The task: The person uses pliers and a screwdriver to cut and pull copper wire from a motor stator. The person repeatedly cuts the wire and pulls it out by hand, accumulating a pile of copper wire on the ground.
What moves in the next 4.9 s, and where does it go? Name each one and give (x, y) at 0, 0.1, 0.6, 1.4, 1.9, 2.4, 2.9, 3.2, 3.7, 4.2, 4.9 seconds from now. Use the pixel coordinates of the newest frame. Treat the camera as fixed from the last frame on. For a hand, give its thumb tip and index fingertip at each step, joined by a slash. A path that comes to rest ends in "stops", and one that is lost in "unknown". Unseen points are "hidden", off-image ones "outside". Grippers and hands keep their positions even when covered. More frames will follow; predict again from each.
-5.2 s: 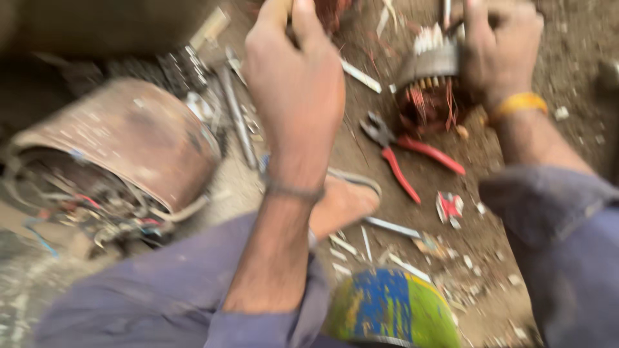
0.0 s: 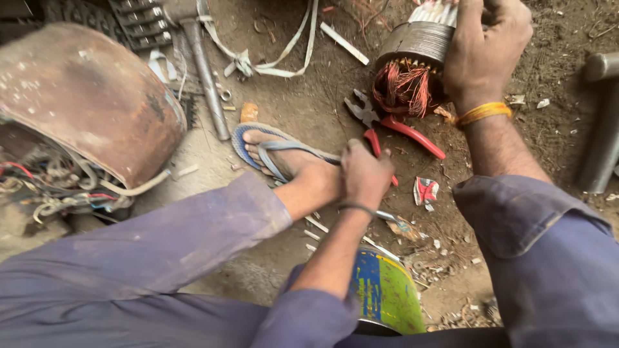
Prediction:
red-handled pliers: (379, 127) (378, 125) (358, 162) (301, 81) (331, 111) (334, 95) (363, 74) (361, 66) (372, 92) (369, 109) (200, 31)
motor stator with copper windings: (416, 58) (411, 68) (408, 76) (406, 78) (426, 75) (457, 63) (450, 64) (449, 61) (448, 62) (430, 55) (491, 51)
left hand: (383, 139)/(358, 136) (388, 145)/(367, 140) (364, 158)/(364, 168) (279, 120)/(254, 130) (298, 145)/(294, 142) (303, 126)/(301, 116) (326, 106)/(329, 62) (317, 96)/(318, 58) (341, 124)/(332, 106) (339, 159)/(330, 125) (214, 92)/(213, 78)
right hand: outside outside/(464, 1) (443, 44)/(458, 45) (376, 118)/(425, 42) (426, 117)/(440, 57) (482, 10)/(487, 20) (487, 16)/(473, 8) (485, 11)/(473, 13) (456, 33)/(460, 22) (438, 22)/(445, 20) outside

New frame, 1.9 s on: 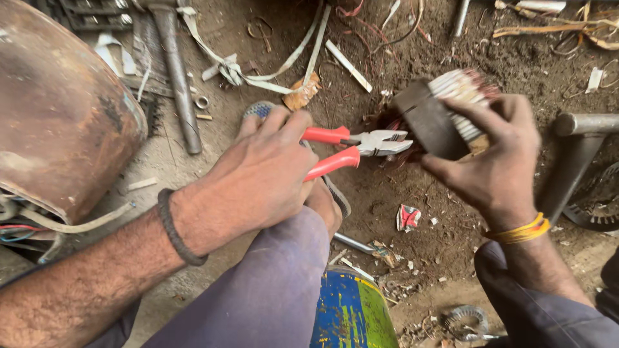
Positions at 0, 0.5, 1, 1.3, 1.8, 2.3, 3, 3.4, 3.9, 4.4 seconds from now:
red-handled pliers: (343, 147) (353, 133) (392, 119) (389, 109) (394, 136) (385, 149) (207, 44) (372, 131) (376, 138) (378, 167)
motor stator with copper windings: (435, 118) (462, 109) (459, 112) (458, 108) (460, 110) (439, 98) (489, 101) (459, 102) (447, 102) (438, 98)
left hand: (305, 181)/(298, 175) (316, 164)/(312, 151) (347, 146)/(356, 101) (336, 133)/(343, 94) (357, 165)/(349, 144) (349, 199)/(339, 160) (221, 122)/(216, 101) (322, 196)/(317, 161) (362, 181)/(350, 111) (336, 215)/(331, 172)
right hand: (430, 158)/(453, 104) (495, 66)/(494, 74) (503, 75)/(488, 63) (502, 70)/(487, 67) (472, 84)/(477, 75) (453, 69)/(458, 67) (572, 61)/(531, 60) (508, 74)/(476, 67) (506, 75)/(472, 71) (477, 65)/(469, 83)

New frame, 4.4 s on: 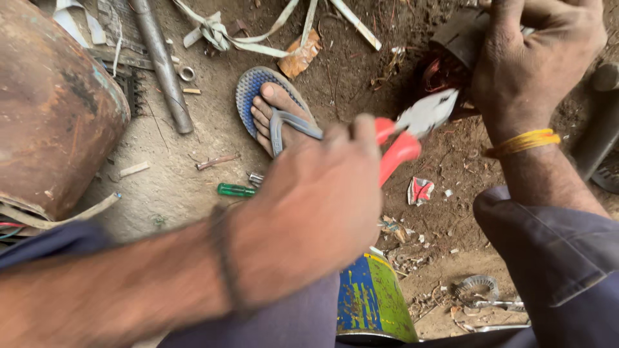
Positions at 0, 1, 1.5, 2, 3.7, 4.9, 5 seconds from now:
red-handled pliers: (397, 137) (394, 108) (407, 128) (370, 146) (411, 103) (287, 4) (306, 78)
motor stator with copper windings: (462, 53) (473, 48) (469, 48) (424, 51) (483, 23) (493, 10) (490, 9)
left hand: (349, 193)/(342, 145) (351, 165)/(347, 94) (379, 182)/(362, 122) (339, 209)/(323, 158) (363, 175)/(356, 124) (264, 114)/(279, 43) (288, 166)/(305, 67)
right hand: (514, 7)/(502, 31) (554, 2)/(498, 12) (554, 3)/(502, 14) (484, 8)/(452, 17) outside outside outside

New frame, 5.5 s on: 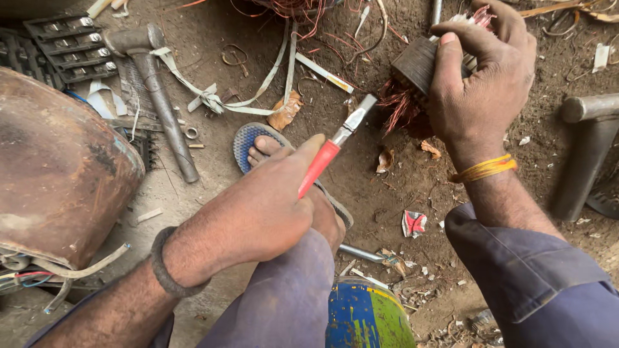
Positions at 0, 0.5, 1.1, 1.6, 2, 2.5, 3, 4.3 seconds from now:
red-handled pliers: (329, 150) (359, 154) (358, 164) (347, 173) (339, 176) (347, 180) (198, 25) (218, 129)
motor stator with copper windings: (424, 70) (420, 70) (415, 67) (404, 75) (408, 80) (426, 72) (437, 69) (405, 79)
left hand: (293, 200)/(308, 133) (323, 220)/(332, 136) (336, 221)/(322, 177) (330, 233)/(313, 190) (318, 218)/(311, 175) (314, 253)/(306, 200) (181, 127)/(179, 85) (382, 115)/(391, 136)
right hand: (455, 50)/(440, 35) (457, 51)/(439, 36) (427, 53)/(430, 39) (418, 54)/(426, 45) (402, 80)/(420, 51) (440, 59)/(450, 37) (448, 14)/(470, 10) (426, 54)/(409, 46)

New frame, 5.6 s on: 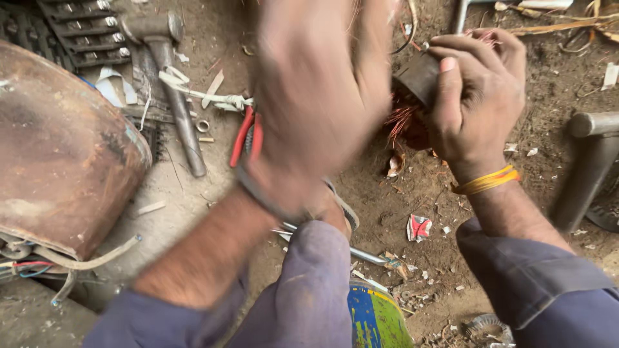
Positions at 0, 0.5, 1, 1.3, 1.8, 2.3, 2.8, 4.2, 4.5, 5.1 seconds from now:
red-handled pliers: (248, 130) (248, 130) (248, 130) (248, 130) (248, 130) (248, 130) hidden (261, 112) (260, 112) (266, 143)
bunch of copper wire strands: hidden (398, 103) (376, 154) hidden hidden hidden hidden hidden hidden hidden
left hand: (375, 27)/(348, 50) (403, 110)/(398, 150) (327, 192)/(320, 224) (271, 5)/(251, 53) (414, 127)/(394, 109) (410, 137)/(388, 152) outside (282, 146)/(248, 120) (277, 157)/(237, 124) (245, 192)/(254, 167)
right hand: (459, 63)/(438, 55) (457, 71)/(433, 55) (481, 60)/(448, 48) (472, 66)/(444, 56) (459, 73)/(434, 52) (462, 73)/(435, 54) (454, 68)/(436, 53) (458, 82)/(437, 60) stops

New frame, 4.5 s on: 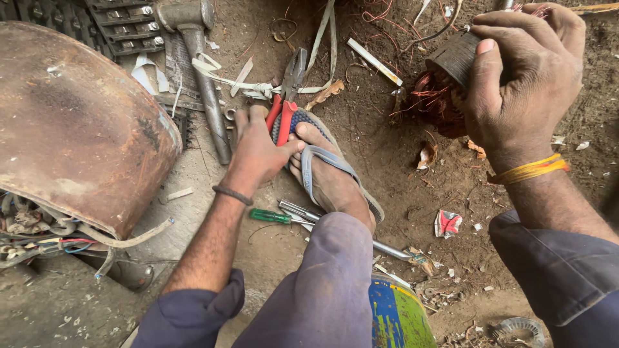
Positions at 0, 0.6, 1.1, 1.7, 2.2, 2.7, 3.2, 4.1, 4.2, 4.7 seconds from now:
red-handled pliers: (285, 102) (292, 132) (370, 114) (380, 119) (389, 147) (357, 163) (281, 103) stops
left hand: (301, 147)/(263, 114) (271, 179)/(280, 155) (319, 161)/(348, 127) (340, 167)/(354, 134) (358, 198)/(351, 157) (320, 211)/(323, 162) (284, 145)/(273, 108) (447, 89)/(458, 110) (447, 86)/(464, 103) (453, 98)/(460, 121)
right hand: (500, 69)/(480, 46) (500, 68)/(478, 49) (503, 70)/(481, 49) (503, 65)/(492, 57) (491, 64)/(485, 60) (486, 57)/(483, 56) (503, 65)/(497, 67) (501, 67)/(496, 70) (500, 66)/(494, 69) (495, 72)/(493, 75)

